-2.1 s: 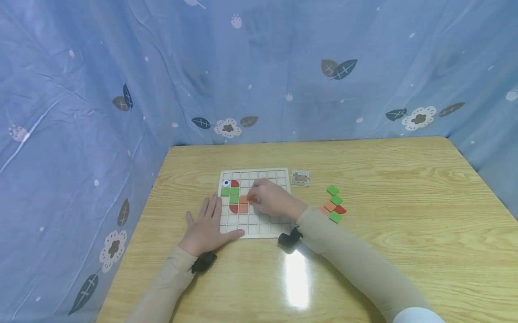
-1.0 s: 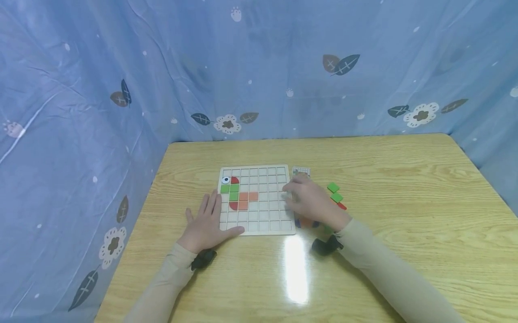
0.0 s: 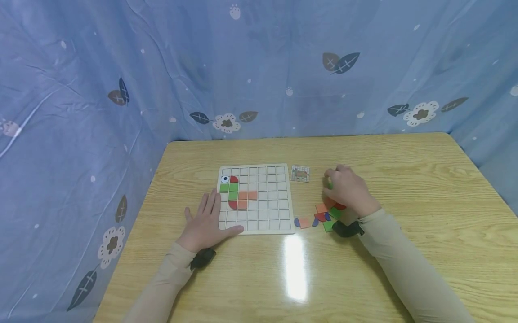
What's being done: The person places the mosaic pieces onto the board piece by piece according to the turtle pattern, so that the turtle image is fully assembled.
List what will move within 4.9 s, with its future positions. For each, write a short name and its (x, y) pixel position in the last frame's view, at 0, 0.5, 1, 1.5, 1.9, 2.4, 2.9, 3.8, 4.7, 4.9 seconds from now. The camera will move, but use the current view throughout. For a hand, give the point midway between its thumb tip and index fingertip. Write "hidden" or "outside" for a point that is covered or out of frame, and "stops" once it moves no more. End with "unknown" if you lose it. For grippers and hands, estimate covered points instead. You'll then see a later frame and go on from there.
green square tile: (330, 183) (329, 185) (323, 184) (303, 187) (280, 191) (262, 199) (253, 202) stops
right hand: (328, 186) (327, 189) (320, 189) (299, 190) (278, 195) (258, 202) (252, 205) (250, 208) (257, 205) (264, 204)

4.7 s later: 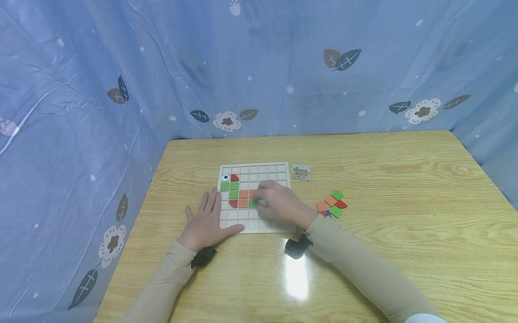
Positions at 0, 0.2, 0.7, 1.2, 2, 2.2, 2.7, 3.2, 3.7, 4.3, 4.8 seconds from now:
green square tile: (338, 195) (338, 195) (338, 195) (337, 194) (337, 192) (337, 191) (333, 188) (307, 188) (274, 190) (265, 192) (264, 193)
right hand: (257, 204) (265, 203) (298, 194) (325, 188) (335, 196) (335, 196) (329, 194) (304, 191) (273, 194) (263, 195) (264, 197)

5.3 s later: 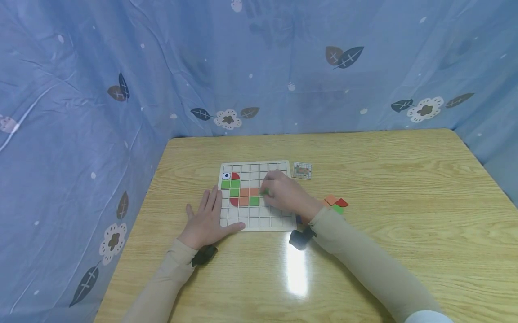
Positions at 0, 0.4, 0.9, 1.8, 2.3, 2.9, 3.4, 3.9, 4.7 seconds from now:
orange square tile: (331, 199) (331, 199) (331, 199) (332, 198) (331, 198) (333, 196) (321, 194) (294, 194) (267, 198)
right hand: (265, 196) (275, 197) (298, 197) (329, 202) (330, 204) (331, 202) (319, 199) (290, 199) (268, 204)

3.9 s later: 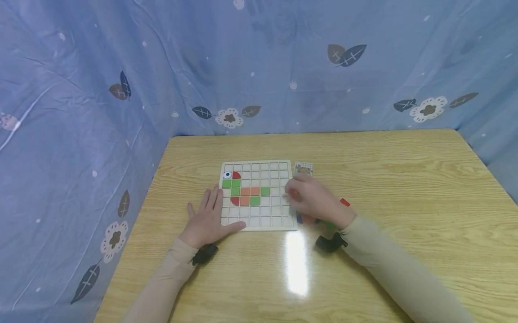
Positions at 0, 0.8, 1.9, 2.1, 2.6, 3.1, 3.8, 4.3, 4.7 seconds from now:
orange square tile: (295, 194) (268, 197) stops
orange square tile: (308, 220) hidden hidden hidden hidden (308, 217) (309, 213) (307, 210) (304, 203)
right hand: (291, 198) (269, 203) (267, 205) (270, 204) (290, 203) (303, 217) (306, 217) (307, 215) (300, 209)

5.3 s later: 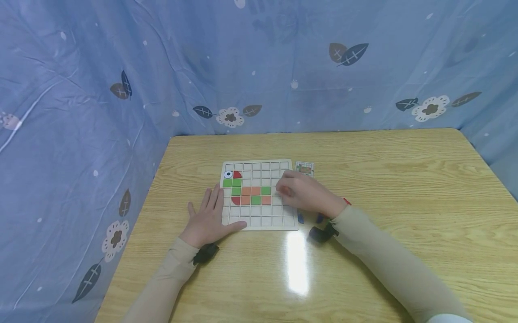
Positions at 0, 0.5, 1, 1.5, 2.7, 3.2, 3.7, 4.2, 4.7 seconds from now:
green square tile: hidden hidden hidden hidden hidden (332, 220) (333, 220) (329, 213) (317, 204)
right hand: (282, 195) (276, 193) (276, 193) (277, 195) (320, 208) (329, 223) (328, 224) (328, 218) (314, 209)

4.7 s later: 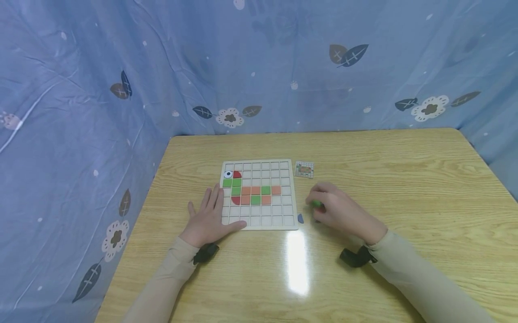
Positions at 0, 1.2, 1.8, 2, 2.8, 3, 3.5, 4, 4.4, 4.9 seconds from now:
green square tile: (316, 204) (278, 198) stops
right hand: (313, 209) (275, 203) (278, 204) (277, 204) (286, 200) (298, 199) (326, 199) (339, 210) stops

